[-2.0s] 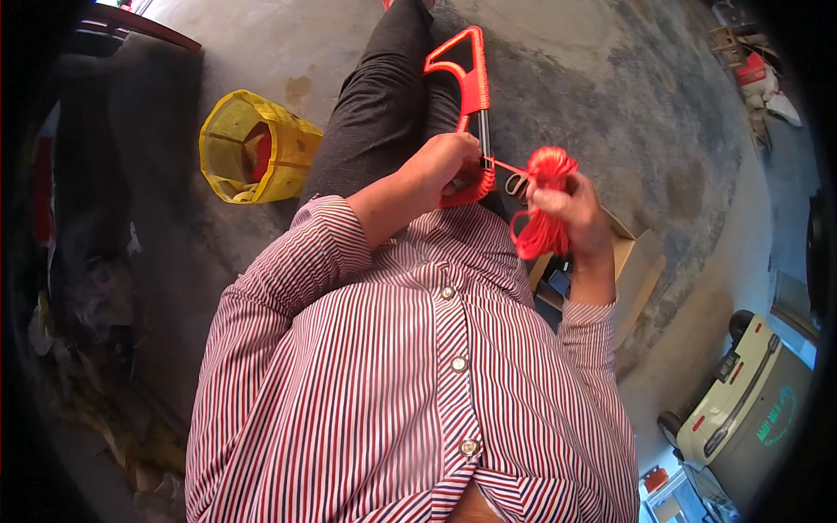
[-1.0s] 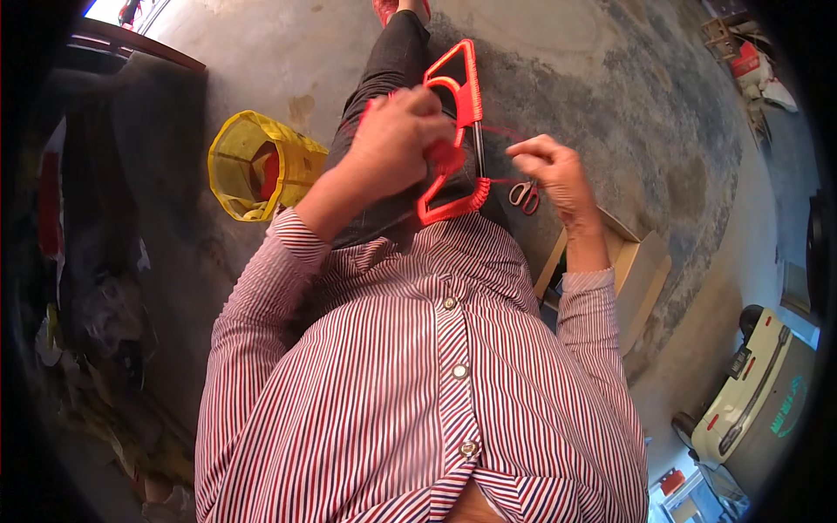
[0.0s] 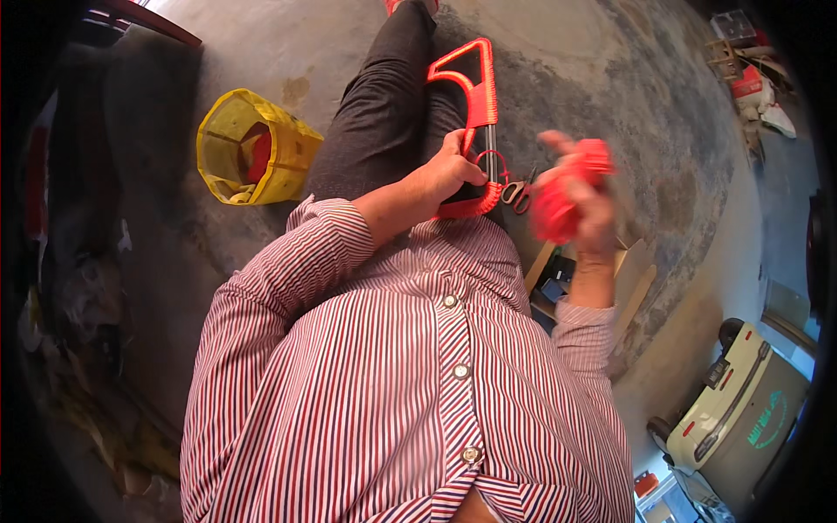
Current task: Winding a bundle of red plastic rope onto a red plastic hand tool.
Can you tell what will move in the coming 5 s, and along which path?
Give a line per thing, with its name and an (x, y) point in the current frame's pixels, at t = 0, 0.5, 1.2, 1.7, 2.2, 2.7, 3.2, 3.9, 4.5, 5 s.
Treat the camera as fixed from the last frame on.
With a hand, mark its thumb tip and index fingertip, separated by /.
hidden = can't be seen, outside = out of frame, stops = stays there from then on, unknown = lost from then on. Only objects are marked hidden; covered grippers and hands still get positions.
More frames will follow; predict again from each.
bundle of red plastic rope: (570, 190) (575, 209) (526, 208) (495, 152) (455, 157) (470, 162) (669, 181) (670, 244) (480, 93) (440, 183)
red plastic hand tool with metal bar: (476, 124) (476, 125) (476, 118) (476, 118) (476, 118) (476, 118) (473, 121) (472, 123) (468, 171) (468, 171)
left hand: (481, 179)/(474, 139) (479, 171)/(475, 139) (470, 134)/(467, 133) (480, 152)/(493, 136) (454, 150)/(444, 133) (473, 129)/(457, 136) (479, 151)/(476, 159) (474, 155)/(475, 169) (449, 55)/(472, 64) (400, 176)/(428, 155)
right hand: (573, 174)/(561, 162) (586, 177)/(567, 162) (537, 210)/(529, 182) (497, 166)/(504, 135) (474, 168)/(480, 144) (461, 179)/(475, 130) (728, 182)/(696, 151) (718, 259)/(698, 223) (565, 209)/(513, 172) (486, 199)/(487, 176)

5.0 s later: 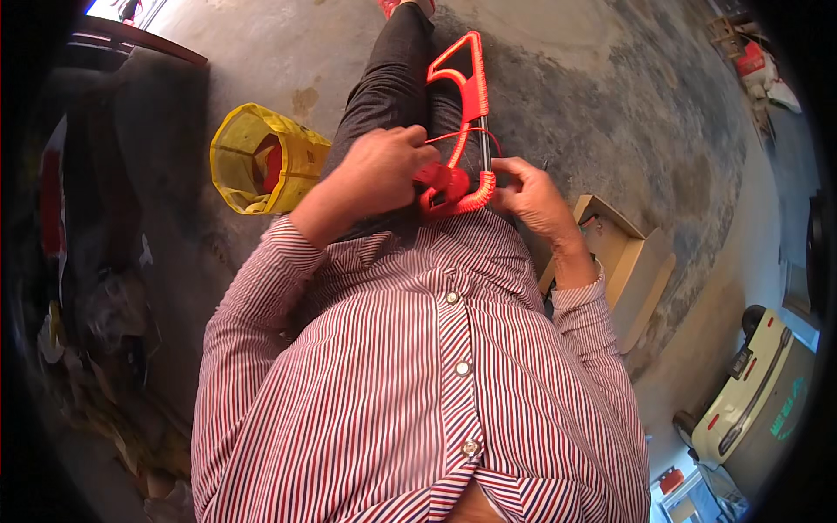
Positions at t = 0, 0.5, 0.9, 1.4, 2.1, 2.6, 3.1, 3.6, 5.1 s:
bundle of red plastic rope: (442, 180) (599, 161) (695, 244) (561, 203) (535, 182) (481, 158) (792, 268) (696, 237) (680, 212)
left hand: (402, 177)/(429, 154) (466, 149)/(463, 119) (476, 179)/(477, 140) (479, 173)/(482, 142) (457, 125)/(458, 129) (460, 112)/(465, 115) (475, 152)/(481, 167) (481, 165)/(484, 166) (483, 175)/(480, 144)
right hand: (489, 193)/(490, 171) (638, 192)/(631, 159) (716, 247)/(709, 206) (560, 206)/(540, 190) (549, 206)/(544, 168) (486, 190)/(499, 132) (797, 278)/(789, 268) (714, 256)/(686, 215) (709, 211)/(690, 168)

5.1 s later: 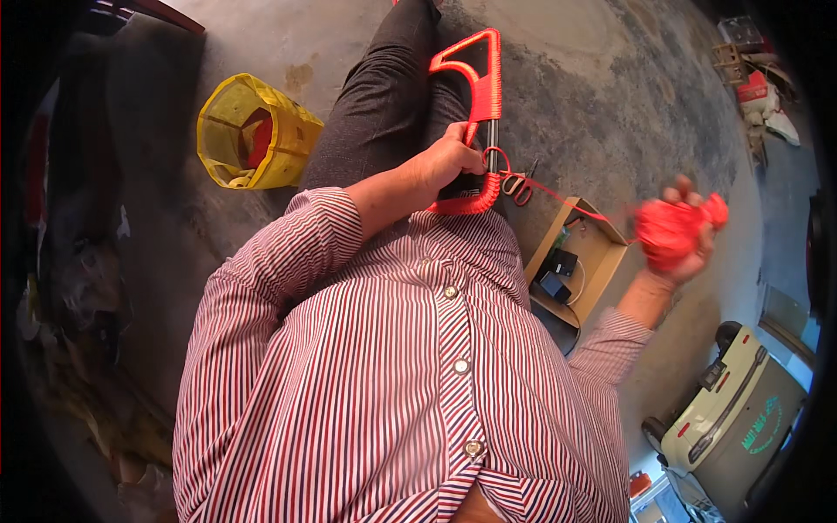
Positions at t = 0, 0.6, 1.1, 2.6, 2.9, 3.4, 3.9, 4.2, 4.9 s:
bundle of red plastic rope: (675, 228) (523, 206) (580, 224) (741, 299) (711, 289) (525, 164) (468, 169) (503, 156) (688, 203)
left hand: (483, 168)/(482, 137) (481, 172)/(485, 136) (478, 162)/(479, 117) (483, 144)/(482, 159) (483, 150)/(481, 159) (518, 144)/(531, 109) (457, 175)/(468, 154) (461, 140)/(463, 107) (489, 165)/(489, 133)
right hand: (702, 230)/(689, 188) (542, 172)/(528, 162) (602, 200)/(582, 202) (772, 297)/(761, 262) (745, 302)/(736, 269) (556, 206)/(503, 189) (485, 182)/(482, 154) (531, 171)/(537, 143) (753, 165)/(717, 114)

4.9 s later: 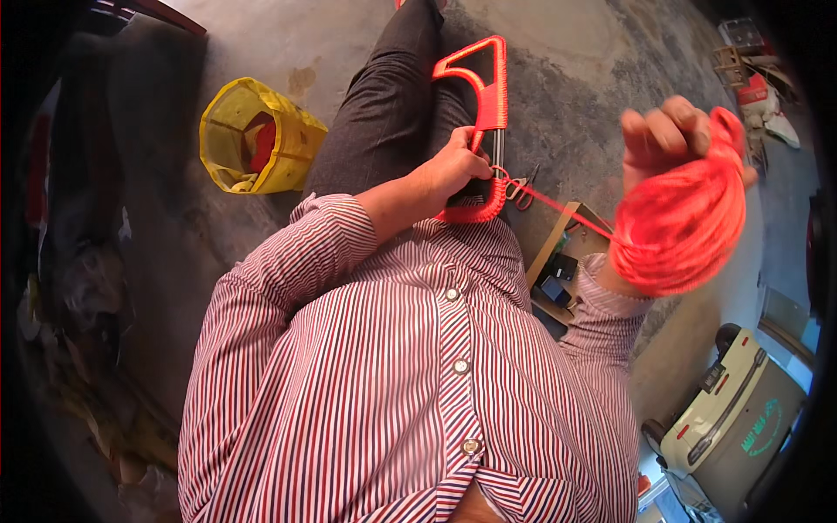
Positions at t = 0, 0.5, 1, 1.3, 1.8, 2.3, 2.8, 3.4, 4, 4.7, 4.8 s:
bundle of red plastic rope: (683, 209) (727, 384) (518, 205) (480, 195) (572, 151) (750, 345) (683, 289) (450, 101) (596, 142) (525, 208) (532, 202)
left hand: (487, 170)/(487, 137) (482, 172)/(476, 123) (457, 140)/(453, 147) (459, 135)/(460, 140) (460, 137)/(458, 145) (479, 152)/(488, 166) (478, 155)/(478, 156) (456, 113)/(473, 73) (466, 134)/(466, 106) (481, 174)/(487, 149) (480, 174)/(486, 148)

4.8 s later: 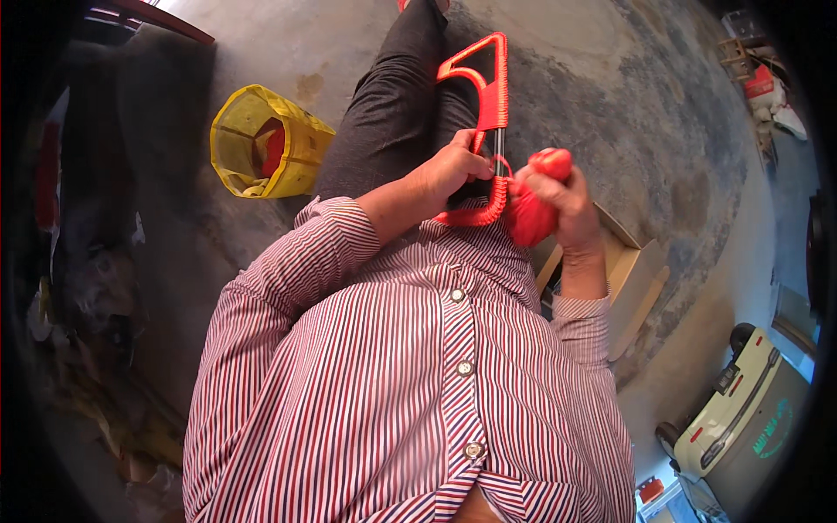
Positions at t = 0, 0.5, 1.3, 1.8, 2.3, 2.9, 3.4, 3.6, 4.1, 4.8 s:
bundle of red plastic rope: (538, 199) (632, 194) (542, 223) (546, 199) (480, 178) (726, 206) (735, 336) (695, 271) (448, 57) (473, 174)
left hand: (485, 172)/(491, 146) (487, 173)/(491, 145) (490, 175)/(492, 151) (470, 111)/(464, 108) (462, 136)/(444, 127) (476, 141)/(477, 144) (482, 151)/(490, 164) (480, 150)/(481, 147) (440, 51)/(459, 27) (451, 173)/(447, 158)
right hand: (540, 180)/(535, 164) (636, 169)/(641, 158) (535, 197)/(540, 176) (552, 224)/(546, 184) (499, 180)/(504, 153) (763, 227)/(751, 187) (758, 350)/(750, 322) (728, 284)/(718, 246) (592, 198)/(552, 166) (490, 204)/(480, 169)

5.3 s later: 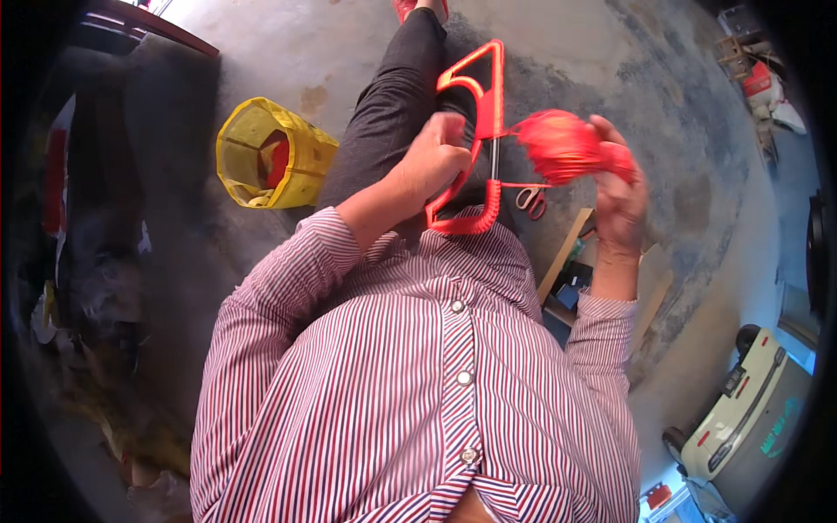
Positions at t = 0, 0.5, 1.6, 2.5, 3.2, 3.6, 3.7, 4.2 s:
bundle of red plastic rope: (572, 148) (639, 219) (493, 196) (667, 172) (664, 272) (462, 114) (455, 129) (542, 170)
left hand: (464, 159)/(468, 131) (483, 180)/(490, 156) (463, 157)/(468, 160) (476, 157)/(479, 161) (524, 205)/(523, 161) (457, 113)/(470, 68) (430, 143)/(456, 116) (466, 150)/(469, 133)
right hand: (590, 175)/(590, 141) (653, 219)/(637, 176) (515, 203)/(507, 181) (718, 180)/(693, 144) (697, 262)/(666, 257) (592, 171)/(557, 163) (576, 160)/(550, 155) (570, 181)/(570, 147)

